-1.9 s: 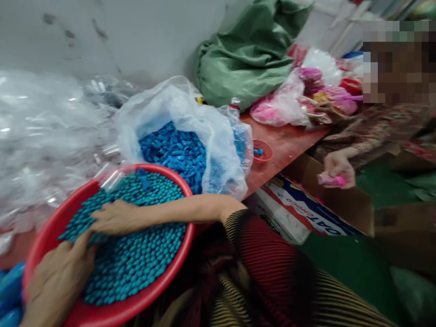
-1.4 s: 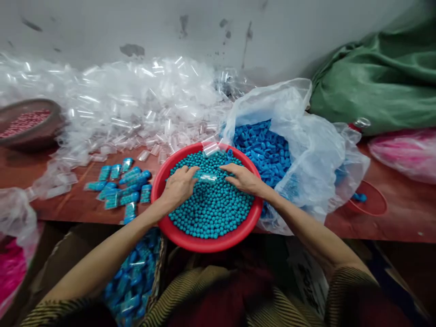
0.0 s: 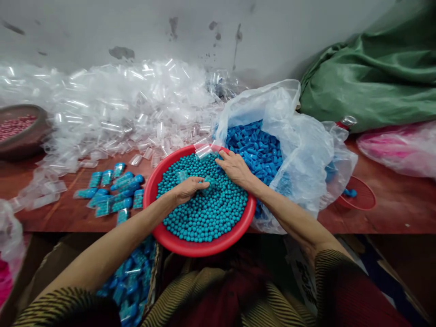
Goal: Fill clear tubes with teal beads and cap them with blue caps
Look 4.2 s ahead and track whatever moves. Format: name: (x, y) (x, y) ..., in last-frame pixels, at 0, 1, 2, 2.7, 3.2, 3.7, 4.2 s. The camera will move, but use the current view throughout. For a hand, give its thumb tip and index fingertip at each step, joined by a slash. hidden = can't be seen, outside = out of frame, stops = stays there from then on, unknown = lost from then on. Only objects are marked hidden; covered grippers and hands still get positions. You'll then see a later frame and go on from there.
clear plastic tube: (204, 186) (196, 194) (196, 199) (198, 198) stops
blue plastic cap: hidden (216, 178) (207, 187) (202, 188) (204, 193) (204, 192) (202, 189)
left hand: (214, 184)/(210, 187) (204, 191)/(202, 190) (203, 192)/(203, 187) (205, 190)/(207, 180) (207, 196)/(205, 188) (211, 196)/(210, 183) (206, 194)/(206, 184)
right hand: (221, 165)/(217, 164) (221, 182)/(214, 175) (213, 191)/(210, 192) (209, 192)/(205, 194) (213, 185)/(210, 169) (198, 214)/(201, 176) (197, 212)/(199, 173)

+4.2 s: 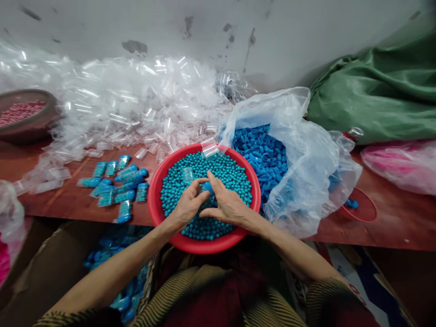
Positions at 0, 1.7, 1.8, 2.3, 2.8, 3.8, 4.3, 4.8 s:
clear plastic tube: (188, 174) (188, 174) (188, 174) (188, 174) (188, 174) (183, 181) (195, 193) (200, 201)
clear plastic tube: (210, 148) (210, 148) (210, 148) (210, 148) (210, 148) (199, 175) (204, 171) (204, 171)
handful of blue caps: hidden (261, 149) (263, 147) (254, 147) (235, 172) stops
left hand: (211, 192)/(211, 182) (258, 141)/(253, 140) (259, 139)/(255, 138) (243, 149)/(247, 150) (226, 180)/(230, 179) (187, 170)/(188, 167) (199, 188)/(197, 183) (198, 208)/(206, 194)
right hand: (201, 209)/(206, 171) (265, 141)/(259, 143) (266, 139)/(259, 140) (251, 146)/(245, 142) (223, 167)/(225, 170) (205, 181)/(200, 177) (211, 188)/(206, 179) (207, 206)/(204, 206)

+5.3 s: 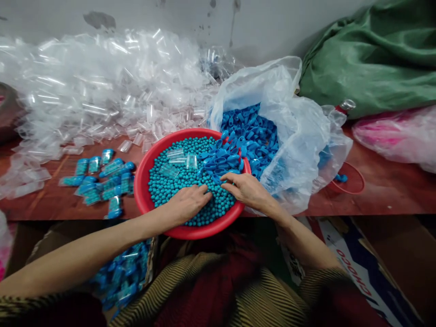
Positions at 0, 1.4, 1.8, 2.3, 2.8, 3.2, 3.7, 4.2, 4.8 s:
blue plastic cap: hidden hidden hidden (202, 173) (201, 168) (195, 178) (193, 177) (197, 180) (194, 181)
left hand: (203, 199)/(207, 199) (203, 183)/(197, 182) (201, 183)/(197, 179) (199, 181)/(195, 184) (195, 181)/(192, 181) (198, 183)/(197, 174) (199, 182)/(198, 173) (201, 184)/(201, 172) (198, 184)/(197, 176)
right hand: (224, 182)/(220, 178) (204, 169)/(203, 169) (211, 166)/(209, 168) (208, 177)/(209, 176) (208, 175)/(200, 169) (202, 181)/(200, 183) (202, 185)/(199, 188) (206, 184)/(202, 189) (204, 173)/(198, 162)

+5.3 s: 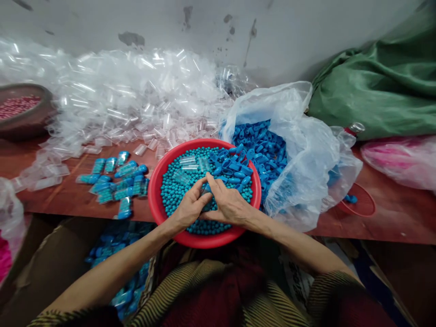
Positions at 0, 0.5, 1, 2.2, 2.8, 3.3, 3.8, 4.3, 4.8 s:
clear plastic tube: (181, 177) (181, 177) (181, 177) (184, 174) (191, 193) (211, 184) (209, 187) (202, 191) (205, 193)
blue plastic cap: hidden hidden hidden hidden hidden hidden hidden (230, 170) (217, 173)
left hand: (215, 194)/(213, 179) (218, 194)/(216, 186) (214, 190)/(210, 182) (192, 172)/(181, 175) (193, 195)/(189, 196) (219, 187)/(216, 186) (211, 185)/(213, 184) (207, 189)/(204, 187) (210, 193)/(209, 187)
right hand: (201, 215)/(203, 173) (202, 213)/(206, 176) (203, 214)/(205, 178) (220, 192)/(216, 182) (228, 185)/(222, 178) (228, 185)/(222, 178) (228, 184)/(222, 176) (230, 175)/(225, 171) (217, 178)/(213, 170)

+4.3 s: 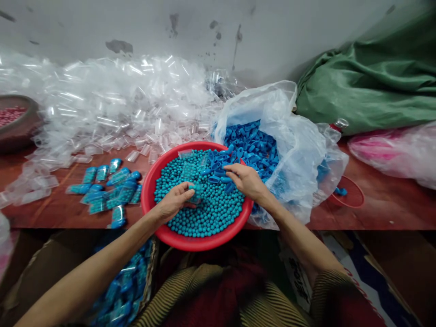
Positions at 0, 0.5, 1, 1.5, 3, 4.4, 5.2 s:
clear plastic tube: (189, 170) (189, 170) (189, 170) (189, 170) (189, 170) (189, 170) (195, 192)
blue plastic cap: (222, 171) (210, 175) (201, 186) (198, 187) (200, 190) hidden hidden
left hand: (200, 191)/(197, 189) (203, 195)/(202, 190) (203, 194)/(201, 189) (203, 194)/(200, 192) (207, 195)/(204, 185) (158, 176)/(154, 168) (199, 196)/(196, 196)
right hand: (223, 176)/(218, 173) (210, 180)/(206, 172) (210, 190)/(202, 186) (206, 193)/(197, 183) (210, 185)/(205, 171) (205, 200)/(200, 189) (225, 184)/(218, 177)

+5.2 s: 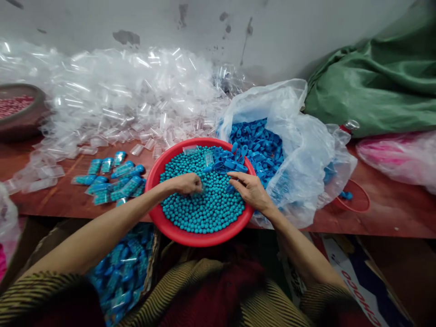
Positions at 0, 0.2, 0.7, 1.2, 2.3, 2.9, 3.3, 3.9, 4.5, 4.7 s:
clear plastic tube: (200, 188) (211, 187) (207, 188) (204, 193) (205, 194) (205, 191) (208, 196) (208, 198) (136, 181) (132, 172)
blue plastic cap: hidden hidden (230, 179) (210, 184) (207, 185) (206, 182) (208, 186) (210, 186) (145, 177) (139, 167)
left hand: (203, 192)/(200, 192) (219, 189)/(214, 187) (210, 189)/(209, 187) (214, 189)/(209, 189) (213, 187)/(210, 180) (214, 189)/(211, 174) (217, 189)/(214, 185) (217, 190)/(215, 182) (150, 180)/(149, 171) (145, 167)/(140, 161)
right hand: (230, 182)/(223, 175) (233, 180)/(227, 174) (232, 189)/(231, 190) (215, 189)/(207, 181) (216, 190)/(209, 186) (204, 207)/(204, 175) (201, 210)/(205, 179) (202, 210)/(207, 177) (202, 212)/(197, 192) (205, 207)/(201, 193)

